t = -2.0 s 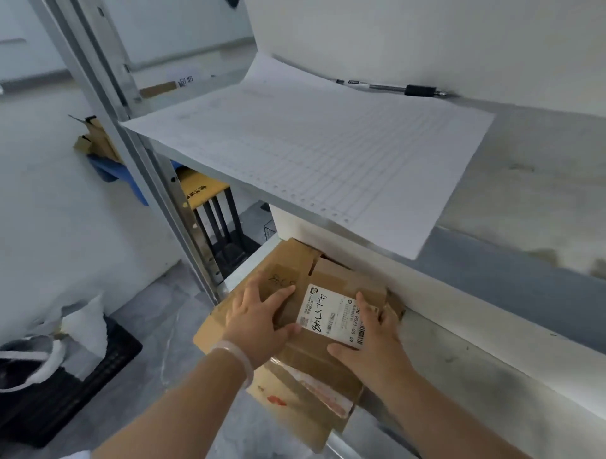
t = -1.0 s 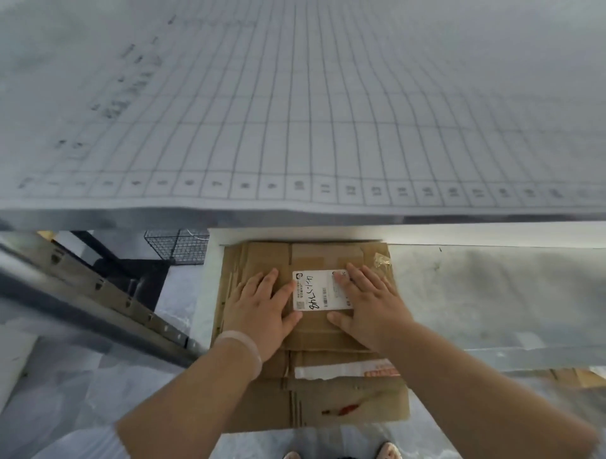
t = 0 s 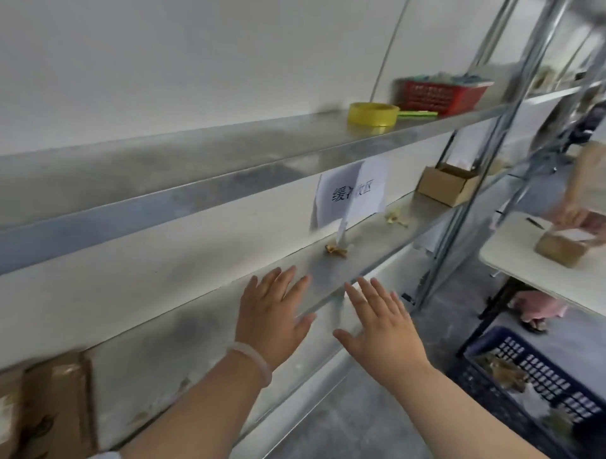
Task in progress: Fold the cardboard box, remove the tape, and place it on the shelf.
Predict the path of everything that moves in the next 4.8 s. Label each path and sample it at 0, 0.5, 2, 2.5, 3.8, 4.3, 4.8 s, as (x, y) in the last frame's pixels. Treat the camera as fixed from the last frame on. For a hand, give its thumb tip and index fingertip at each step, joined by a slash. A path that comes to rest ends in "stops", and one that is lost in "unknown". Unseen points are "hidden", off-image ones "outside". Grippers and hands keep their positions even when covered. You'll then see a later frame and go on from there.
small plain brown cardboard box: (449, 185) (449, 185) (449, 185) (444, 188) (418, 198) (413, 213) (382, 229)
left hand: (311, 314)/(304, 283) (447, 256)/(437, 232) (457, 184)/(444, 173) (461, 174)/(443, 172) (443, 199)/(417, 194) (419, 186)/(389, 184) (384, 228)/(375, 221)
right hand: (339, 327)/(348, 275) (468, 267)/(486, 233) (474, 173)/(474, 169) (471, 181)/(467, 183) (451, 182)/(433, 189) (440, 216)/(423, 190) (406, 217)/(396, 205)

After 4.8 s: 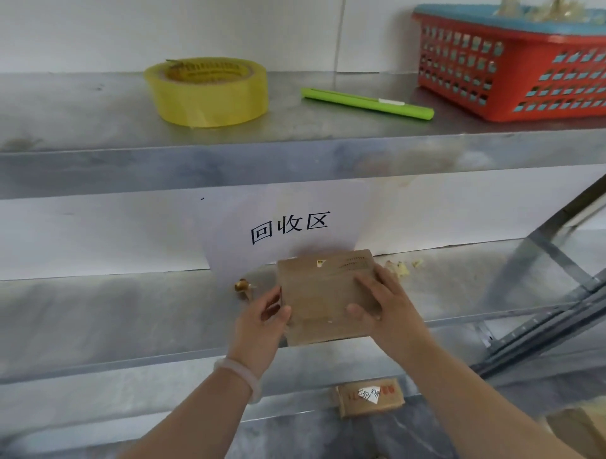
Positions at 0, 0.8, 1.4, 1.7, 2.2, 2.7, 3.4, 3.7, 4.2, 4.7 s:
small plain brown cardboard box: (327, 296) (331, 288) (332, 282) (332, 282) (329, 294) (327, 300) stops
left hand: (288, 307)/(287, 286) (350, 284)/(336, 252) (344, 277)/(327, 256) (346, 275)/(327, 258) (340, 305)/(325, 278) (345, 298)/(329, 275) stops
right hand: (348, 305)/(355, 274) (366, 298)/(370, 282) (375, 291)/(375, 288) (373, 287)/(367, 291) (358, 252)/(345, 256) (353, 270)/(352, 271) (364, 269)/(364, 272) (359, 273)/(363, 273) (360, 277)/(359, 273) (363, 277)/(356, 272)

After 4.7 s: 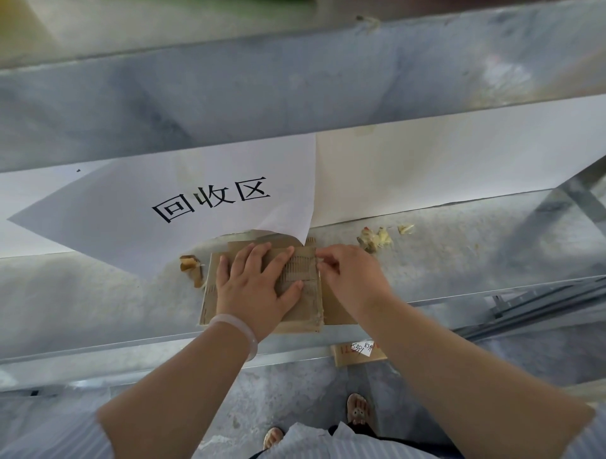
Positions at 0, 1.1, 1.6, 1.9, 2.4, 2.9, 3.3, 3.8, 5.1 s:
strip of clear packing tape: (317, 275) (320, 278) (319, 281) (317, 286) (326, 282) (324, 290) (323, 291) (322, 295) (323, 299)
left hand: (298, 280)/(289, 250) (298, 279)/(290, 247) (293, 289)/(288, 243) (297, 294)/(291, 243) (298, 290)/(290, 242) stops
right hand: (322, 256)/(316, 248) (322, 264)/(323, 266) (324, 268)/(325, 276) (318, 278)/(316, 288) (341, 266)/(337, 274) (328, 302)/(326, 312) (330, 302)/(327, 308) (321, 321)/(326, 316) (327, 319)/(327, 325)

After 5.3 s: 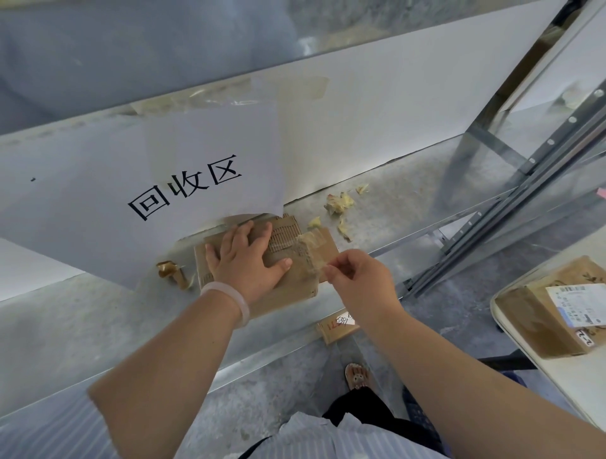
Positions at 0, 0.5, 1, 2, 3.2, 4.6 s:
strip of clear packing tape: (314, 256) (309, 252) (307, 250) (305, 247) (302, 241) (290, 242)
left hand: (288, 255)/(268, 220) (288, 256)/(268, 219) (293, 264)/(269, 220) (293, 264)/(270, 219) (293, 263)/(270, 220) (282, 236)/(281, 243)
right hand: (328, 266)/(329, 269) (318, 263)/(312, 258) (316, 253)/(317, 254) (303, 248)/(308, 244) (304, 231)/(305, 235) (297, 262)/(282, 225)

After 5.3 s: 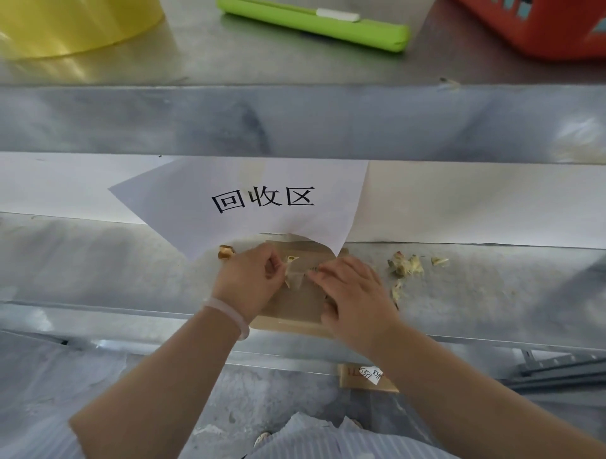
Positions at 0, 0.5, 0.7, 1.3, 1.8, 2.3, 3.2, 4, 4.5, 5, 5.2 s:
strip of clear packing tape: (294, 279) (299, 279) (301, 280) (286, 278) (287, 277) (274, 273) (262, 280) (248, 278) (240, 284) (241, 277) (244, 277)
left hand: (284, 263)/(278, 265) (291, 277)/(287, 282) (299, 275)/(299, 284) (278, 274)/(276, 278) (291, 275)/(289, 274) (262, 267)/(263, 275) (256, 272)/(253, 277) (256, 274)/(246, 271) (243, 278)/(235, 282) (233, 279)/(231, 261) (229, 298)/(247, 290)
right hand: (325, 306)/(311, 275) (324, 305)/(308, 284) (325, 304)/(317, 276) (325, 305)/(323, 277) (326, 306)/(323, 278) (328, 305)/(324, 279) (296, 312)/(306, 281) (258, 309)/(284, 272) (255, 307)/(281, 267) stops

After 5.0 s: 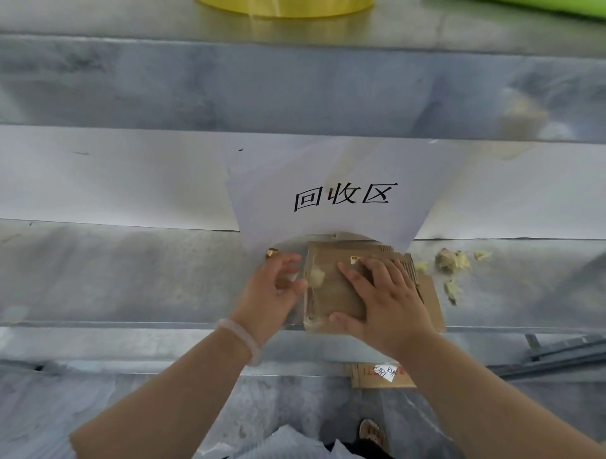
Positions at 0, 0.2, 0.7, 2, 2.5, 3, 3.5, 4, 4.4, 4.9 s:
strip of clear packing tape: (315, 278) (316, 279) (320, 282) (319, 281) (292, 270) (300, 271) (301, 272) (308, 266) (309, 266) (302, 242)
left hand: (304, 281)/(305, 262) (306, 301)/(321, 292) (301, 297)/(310, 299) (294, 305)/(304, 308) (289, 290)/(283, 275) (305, 275)/(295, 275) (303, 277)/(293, 276) (306, 269)/(310, 261) (319, 275)/(312, 255) (308, 245)/(302, 233)

